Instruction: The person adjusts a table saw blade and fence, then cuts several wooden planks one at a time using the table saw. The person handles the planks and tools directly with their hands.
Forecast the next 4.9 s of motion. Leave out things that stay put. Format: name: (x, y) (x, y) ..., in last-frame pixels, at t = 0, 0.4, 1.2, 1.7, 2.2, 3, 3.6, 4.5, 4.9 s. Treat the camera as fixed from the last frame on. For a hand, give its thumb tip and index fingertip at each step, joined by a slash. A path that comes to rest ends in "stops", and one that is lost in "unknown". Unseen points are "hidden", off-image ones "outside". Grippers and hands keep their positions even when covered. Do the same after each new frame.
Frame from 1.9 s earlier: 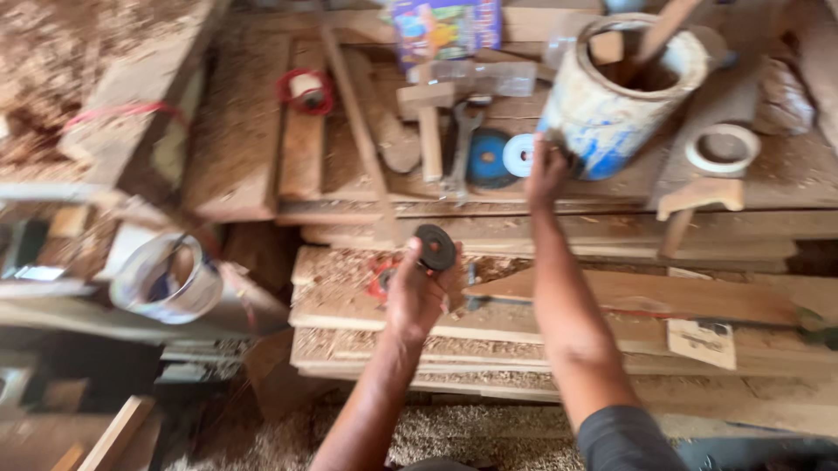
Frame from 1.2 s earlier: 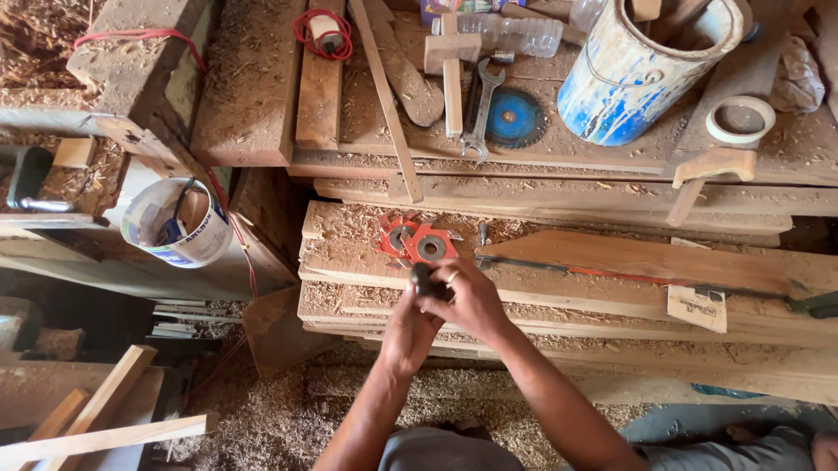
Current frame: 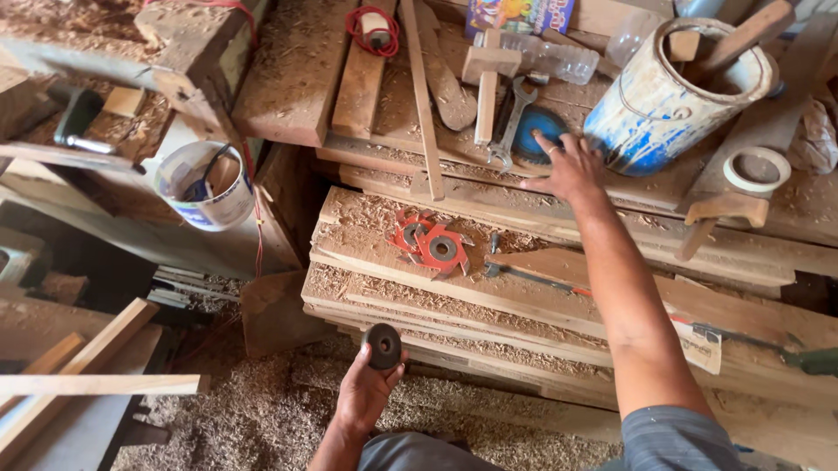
dark round flange washer: (382, 347) (380, 361) (43, 362) (61, 369) (77, 356) (73, 357) outside (127, 443) outside
small metal arbor nut: hidden hidden (28, 370) (50, 374) (69, 362) (61, 361) hidden hidden hidden
blue-centered circular saw blade: (540, 135) (596, 174) (133, 117) outside outside outside hidden hidden hidden
left hand: (363, 345)/(381, 332) (367, 360)/(384, 346) (66, 360)/(27, 357) (75, 373)/(46, 364) (90, 360)/(65, 360) (90, 356)/(62, 353) (37, 368)/(17, 364) (144, 430)/(140, 433) outside
right hand: (521, 188)/(536, 135) (586, 193)/(592, 161) unknown

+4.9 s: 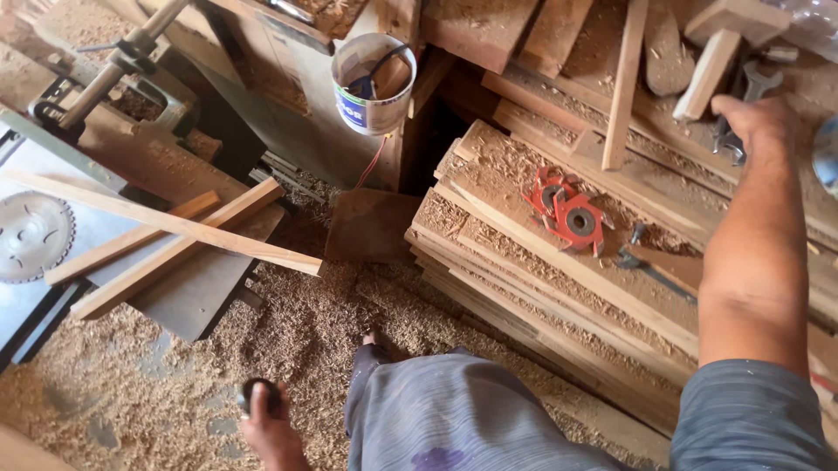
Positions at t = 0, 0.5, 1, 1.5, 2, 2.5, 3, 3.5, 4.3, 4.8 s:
dark round flange washer: (259, 396) (267, 408) outside outside outside outside outside outside outside outside
silver round flange washer: hidden hidden hidden hidden hidden hidden outside (16, 349) hidden hidden
small metal arbor nut: hidden (253, 407) hidden hidden hidden outside outside outside outside outside
pair of steel wrenches: (742, 111) (630, 415) outside outside outside (30, 317) (90, 297) stops
left hand: (256, 387)/(260, 385) (270, 404)/(273, 398) outside outside outside outside outside outside outside outside
right hand: (716, 112)/(742, 119) (730, 234)/(746, 210) (318, 429)/(320, 407) outside outside outside outside outside outside outside

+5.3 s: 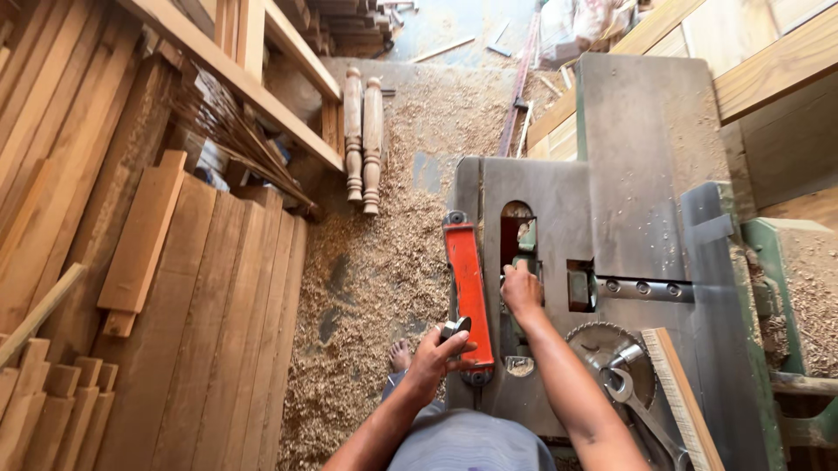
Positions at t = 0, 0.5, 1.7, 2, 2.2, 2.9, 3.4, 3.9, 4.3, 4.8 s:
dark round flange washer: (461, 330) (449, 334) (432, 336) (440, 342) (459, 350) (511, 351) (498, 347) stops
pair of steel wrenches: (648, 419) (648, 419) (648, 419) (648, 419) (648, 419) (648, 419) (648, 419) (635, 404) (661, 393) (677, 390)
silver circular saw blade: (608, 368) (608, 368) (608, 368) (608, 368) (608, 368) (608, 368) (612, 357) (564, 369) (581, 362) (579, 354)
left hand: (462, 334)/(464, 332) (451, 337)/(454, 335) (420, 325)/(434, 329) (430, 330)/(441, 335) (450, 330)/(463, 341) (515, 350)/(510, 348) (504, 346)/(498, 346) stops
right hand: (510, 276)/(507, 273) (512, 274)/(508, 268) (536, 275)/(536, 280) (525, 291)/(518, 282) (485, 342)/(483, 321) (554, 373)/(590, 351) (564, 358)/(596, 337) (540, 389)/(559, 366) (595, 362)/(620, 349) (588, 343)/(629, 326)

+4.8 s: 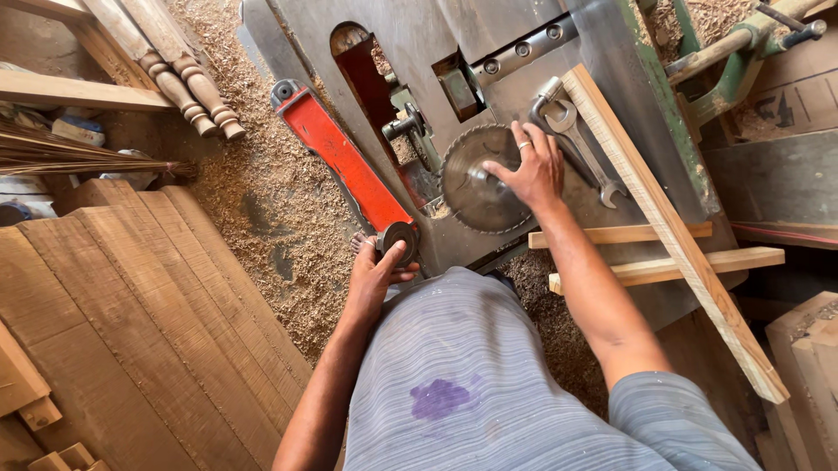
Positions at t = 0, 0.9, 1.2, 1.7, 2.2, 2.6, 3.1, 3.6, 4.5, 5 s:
dark round flange washer: (399, 243) (400, 243) (398, 245) (391, 246) (370, 251) (374, 251) (367, 212) (381, 142) hidden hidden
silver circular saw blade: (491, 178) (475, 215) (470, 196) (456, 151) (395, 128) (402, 134) (401, 128) (411, 128) (409, 116) (409, 111)
left hand: (400, 243)/(401, 240) (402, 243)/(402, 240) (399, 245)/(399, 242) (394, 245)/(396, 245) (373, 249)/(375, 251) (376, 246)/(378, 252) (377, 212)/(365, 213) (394, 150)/(372, 142) (404, 128)/(401, 131) (406, 114)/(402, 129)
right hand: (487, 168)/(516, 125) (493, 261)/(528, 229) (498, 237)/(513, 225) (489, 159)/(496, 168) (394, 112)/(403, 109) (396, 121)/(407, 117) (400, 121)/(410, 121) (414, 117)/(424, 116) stops

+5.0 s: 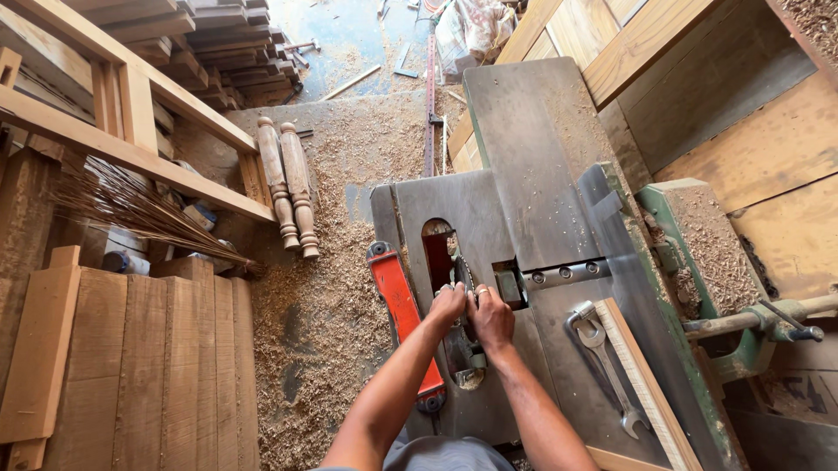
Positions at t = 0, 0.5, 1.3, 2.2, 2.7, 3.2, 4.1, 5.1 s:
small metal arbor nut: hidden hidden hidden (442, 286) hidden hidden (391, 341) (399, 327)
left hand: (460, 283)/(451, 292) (454, 271)/(463, 286) (454, 272)/(452, 273) (451, 288)/(459, 293) (394, 314)/(393, 319) (378, 326)/(380, 320) (397, 353)/(391, 332) (407, 339)/(397, 322)
right hand: (469, 292)/(478, 293) (469, 289)/(477, 290) (517, 309)/(518, 327) (473, 385)/(474, 361) (469, 374)/(467, 372) (479, 350)/(471, 343) (468, 382)/(457, 368) (476, 374)/(468, 358)

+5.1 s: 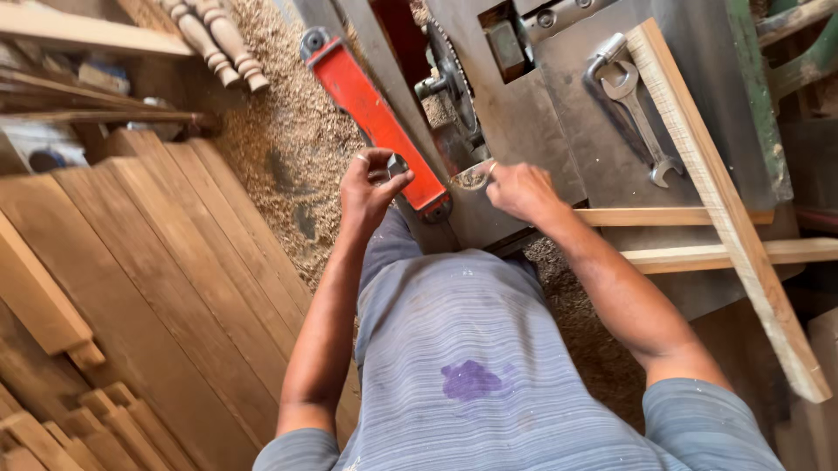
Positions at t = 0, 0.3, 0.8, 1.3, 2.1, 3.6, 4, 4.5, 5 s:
left hand: (409, 177)/(390, 161) (421, 137)/(412, 114) (415, 98)/(413, 92) (422, 100)/(422, 93) (416, 98)/(417, 98) (451, 121)/(445, 118) stops
right hand: (498, 188)/(484, 172) (480, 177)/(474, 152) (442, 124)/(436, 117) (431, 98)/(423, 100) (431, 100)/(424, 110) (451, 107)/(442, 111) (459, 114)/(450, 117) (458, 119)/(441, 123) (448, 127)/(435, 132)

